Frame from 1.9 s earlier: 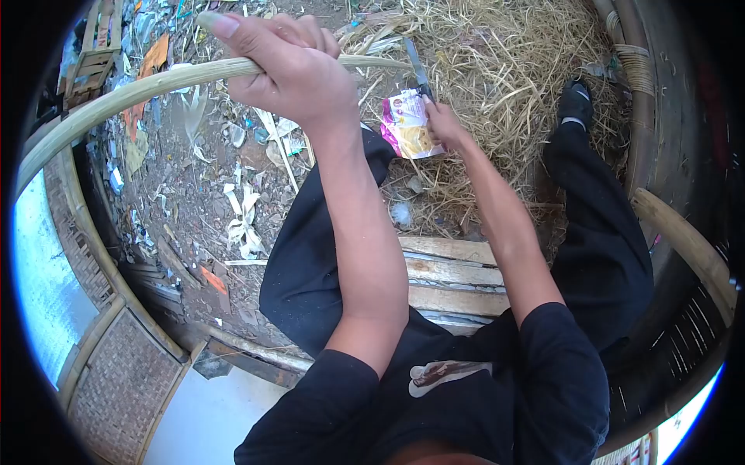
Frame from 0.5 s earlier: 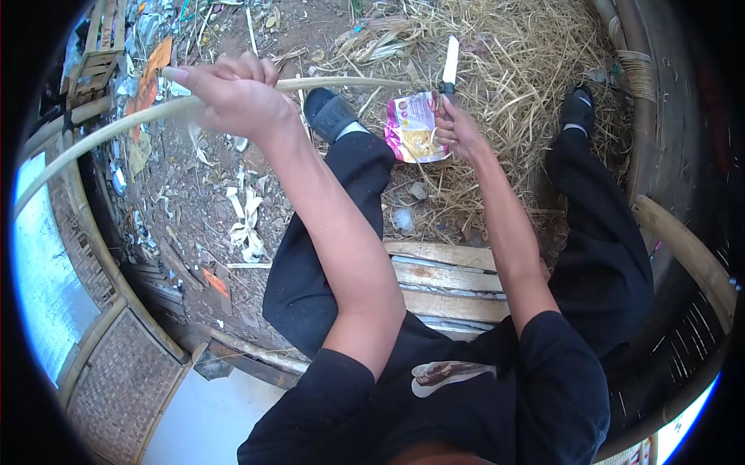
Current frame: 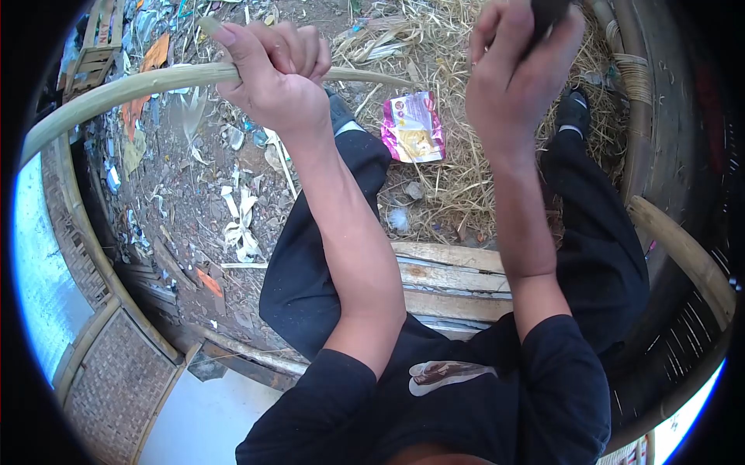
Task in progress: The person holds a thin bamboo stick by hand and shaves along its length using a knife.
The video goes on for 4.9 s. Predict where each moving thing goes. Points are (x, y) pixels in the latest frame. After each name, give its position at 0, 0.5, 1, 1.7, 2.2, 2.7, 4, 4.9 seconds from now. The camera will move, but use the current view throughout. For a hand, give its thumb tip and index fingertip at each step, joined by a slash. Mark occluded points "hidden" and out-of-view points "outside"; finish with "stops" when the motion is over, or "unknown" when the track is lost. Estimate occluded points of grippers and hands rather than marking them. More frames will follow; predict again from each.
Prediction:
thin bamboo stick: (209, 73) (227, 91) (237, 88) (240, 75) (248, 73) (238, 89) (233, 81) (226, 96)
black-handled knife: (547, 14) (454, 23) (429, 58) (474, 34) (423, 105) (531, 17) (431, 121) (504, 15)
left hand: (208, 39)/(275, 69) (220, 54)/(293, 81) (229, 48)/(301, 80) (242, 39)/(312, 77) (251, 32)/(313, 74) (230, 51)/(303, 82) (226, 54)/(304, 80) (205, 56)/(297, 81)
right hand: (509, 3)/(497, 7) (440, 41)/(443, 51) (430, 92)/(435, 99) (463, 56)/(449, 72) (420, 128)/(424, 144) (517, 8)/(496, 16) (436, 147)/(442, 133) (488, 33)/(482, 39)

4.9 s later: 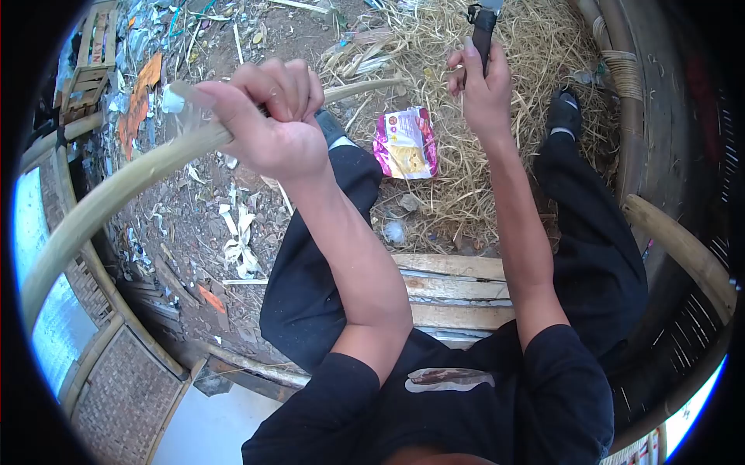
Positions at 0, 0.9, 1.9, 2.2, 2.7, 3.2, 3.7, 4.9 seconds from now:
thin bamboo stick: (207, 138) (203, 99) (225, 70) (237, 54) (297, 29) (248, 40) (277, 46) (225, 450)
black-handled knife: (484, 23) (417, 100) (412, 61) (559, 16) (434, 98) (471, 33) (441, 133) (542, 234)
left hand: (183, 104)/(275, 116) (185, 64)/(257, 79) (224, 30)/(290, 46) (243, 15)/(303, 37) outside/(340, 19) (254, 1)/(314, 28) (236, 5)/(300, 21) outside
right hand: (469, 44)/(464, 50) (418, 127)/(420, 128) (434, 79)/(429, 90) (493, 46)/(477, 46) (437, 130)/(445, 143) (461, 59)/(459, 73) (441, 129)/(449, 129) (510, 266)/(504, 287)

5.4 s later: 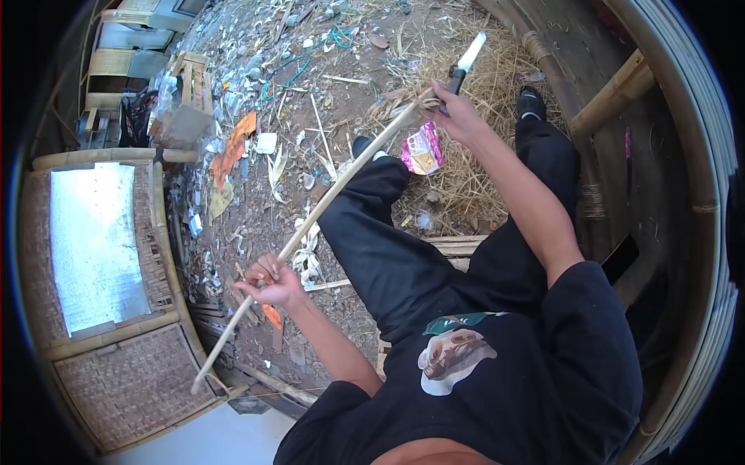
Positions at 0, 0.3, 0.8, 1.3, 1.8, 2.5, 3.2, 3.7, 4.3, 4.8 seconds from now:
thin bamboo stick: (305, 228) (332, 214) (359, 194) (384, 140) (379, 138) (384, 136) (383, 203) (392, 148) (376, 214) (385, 193)
black-handled knife: (464, 64) (457, 45) (461, 35) (446, 28) (405, 57) (407, 48) (427, 43) (430, 50) (406, 46) (410, 59)
left hand: (232, 286)/(262, 282) (269, 279)/(283, 273) (325, 245)/(343, 271) (384, 153)/(383, 161) (380, 140)/(382, 155) (384, 136)/(389, 160) (397, 144)/(404, 164) (398, 148)/(406, 170) (390, 154)/(401, 173) (383, 188)/(393, 209)
right hand: (439, 83)/(425, 86) (426, 76)/(416, 76) (437, 58)/(424, 59) (430, 59)/(419, 63) (408, 87)/(412, 90) (397, 82)/(413, 82) (405, 70)/(410, 80) (396, 86)/(409, 89) (413, 92)/(421, 92) (423, 109)/(432, 108)

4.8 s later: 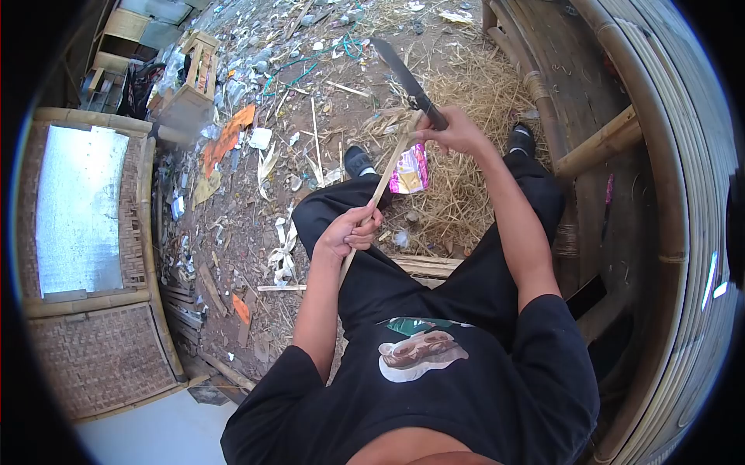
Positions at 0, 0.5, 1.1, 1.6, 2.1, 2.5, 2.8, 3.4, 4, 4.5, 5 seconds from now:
thin bamboo stick: (369, 209) (345, 228) (335, 258) (285, 219) (265, 142) (281, 108) (280, 116) (280, 112) (271, 94) (286, 89) (282, 93)
black-handled knife: (413, 87) (419, 88) (418, 86) (422, 100) (440, 78) (422, 78) (413, 83) (411, 86) (400, 128) (389, 119) (396, 143)
left hand: (368, 204)/(374, 225) (367, 177)/(374, 197) (389, 190)/(383, 189) (308, 191)/(312, 174) (333, 119)/(341, 119) (354, 125)/(359, 130) (359, 133)/(363, 137) (349, 118)/(352, 120) (281, 87)/(301, 105) (284, 79)/(305, 94) (279, 82)/(300, 98)
right hand: (416, 136)/(425, 136) (410, 127)/(420, 138) (395, 117)/(395, 129) (397, 117)/(395, 129) (433, 100)/(432, 115) (421, 101)/(422, 115) (413, 105)/(416, 119) (408, 108)/(413, 118) (405, 144)/(414, 150) (390, 141)/(394, 141) (401, 160)/(406, 161)

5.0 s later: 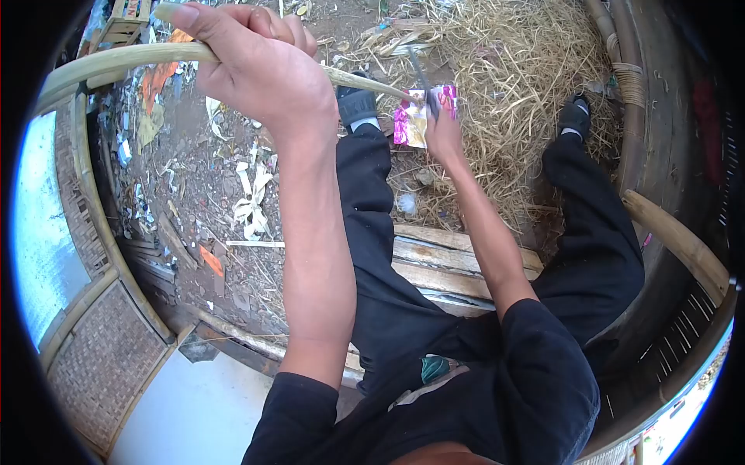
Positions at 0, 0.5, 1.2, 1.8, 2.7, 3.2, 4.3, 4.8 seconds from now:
thin bamboo stick: (192, 52) (204, 52) (192, 67) (184, 68) (185, 66) (202, 57) (229, 57) (190, 105)
black-handled knife: (425, 86) (431, 128) (419, 99) (416, 45) (447, 80) (423, 121) (444, 102) (459, 74)
left hand: (174, 20)/(259, 53) (186, 17)/(271, 51) (168, 38)/(256, 54) (172, 36)/(254, 53) (173, 31)/(252, 45) (181, 20)/(266, 41) (236, 13)/(291, 53) (169, 62)/(266, 71)
right hand: (431, 116)/(437, 116) (432, 149)/(436, 153) (417, 125)/(425, 133) (412, 71)/(414, 88) (436, 108)/(442, 111) (426, 149)/(433, 140) (437, 118)/(441, 120) (449, 107)/(447, 111)

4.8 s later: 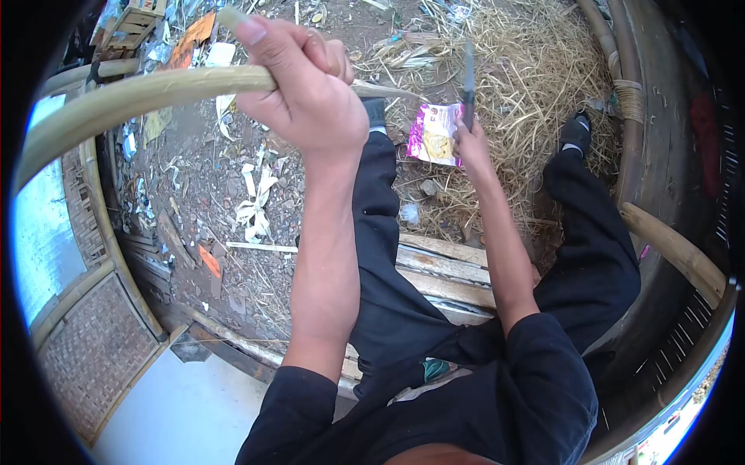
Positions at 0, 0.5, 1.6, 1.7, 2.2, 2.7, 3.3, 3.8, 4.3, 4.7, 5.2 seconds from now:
thin bamboo stick: (239, 79) (254, 58) (280, 33) (273, 38) (289, 33) (286, 39) (261, 37) (280, 31) (257, 38) (265, 27) (281, 24)
black-handled knife: (468, 87) (466, 94) (484, 41) (514, 31) (435, 116) (434, 105) (435, 108) (433, 86) (513, 9) (440, 120) (439, 115)
left hand: (231, 32)/(309, 61) (259, 14)/(327, 45) outside/(343, 29) outside/(327, 30) outside/(338, 30) outside/(339, 31) outside/(318, 33) outside/(335, 30) (245, 2)/(311, 27) (256, 18)/(322, 43) outside/(340, 18)
right hand: (457, 118)/(455, 123) (462, 125)/(455, 138) (470, 68)/(477, 63) (487, 38)/(499, 35) (427, 132)/(430, 141) (427, 119)/(434, 130) (434, 127)/(442, 130) (425, 97)/(433, 102) outside (444, 141)/(445, 142) (438, 129)/(443, 141)

